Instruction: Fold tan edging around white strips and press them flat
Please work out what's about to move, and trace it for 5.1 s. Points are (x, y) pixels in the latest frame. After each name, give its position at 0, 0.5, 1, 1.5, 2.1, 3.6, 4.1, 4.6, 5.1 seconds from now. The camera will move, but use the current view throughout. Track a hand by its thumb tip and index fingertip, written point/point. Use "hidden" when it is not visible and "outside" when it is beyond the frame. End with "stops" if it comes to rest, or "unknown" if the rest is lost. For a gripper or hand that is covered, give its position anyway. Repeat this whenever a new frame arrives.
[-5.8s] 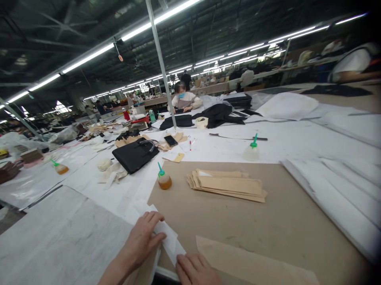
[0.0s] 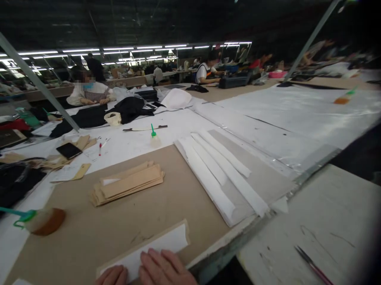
right hand: (148, 277)/(144, 266) (181, 281)/(179, 230) (204, 248)/(197, 240) (201, 242)/(188, 237) (208, 240)/(187, 235) (204, 232)/(188, 236) (201, 238)/(183, 242) (204, 235)/(191, 239) (199, 237)/(183, 230)

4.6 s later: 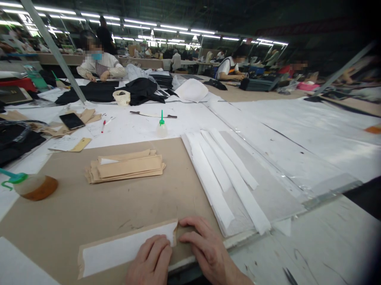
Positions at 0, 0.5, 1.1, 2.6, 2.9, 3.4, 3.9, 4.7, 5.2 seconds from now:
white strip: (128, 248) (126, 249) (125, 246) (123, 249) (123, 249) (123, 250) (119, 253) (132, 245) (133, 243)
tan fabric strip: (128, 239) (126, 240) (125, 238) (123, 240) (123, 241) (123, 241) (115, 244) (134, 234) (135, 232)
left hand: (160, 253)/(170, 249) (164, 243)/(171, 232) (164, 238)/(172, 227) (163, 243)/(171, 229) (164, 243)/(172, 229) (162, 241)/(170, 226) (144, 241)/(149, 237) (68, 260)/(81, 238) (70, 268)/(73, 260)
right hand: (196, 240)/(182, 242) (190, 240)/(174, 229) (192, 231)/(176, 220) (191, 235)/(174, 228) (188, 239)/(172, 228) (187, 237)/(172, 225) (193, 225)/(182, 220) (110, 279)/(89, 277) (105, 280)/(75, 282)

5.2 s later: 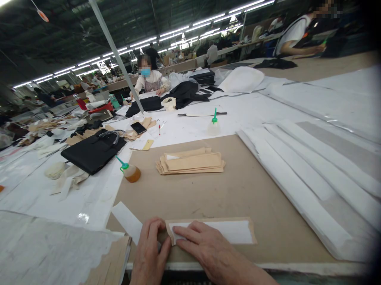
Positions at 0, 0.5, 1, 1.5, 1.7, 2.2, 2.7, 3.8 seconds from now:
left hand: (165, 235)/(166, 230) (167, 248)/(172, 239) (163, 250)/(173, 236) (166, 250)/(175, 238) (165, 250)/(176, 240) (160, 251)/(176, 238) (162, 247)/(173, 235) (163, 244)/(173, 233)
right hand: (196, 254)/(175, 246) (189, 249)/(180, 252) (188, 252)/(176, 250) (193, 249)/(178, 246) (195, 250)/(178, 246) (196, 250)/(176, 241) (191, 258)/(176, 240) (194, 253)/(177, 239)

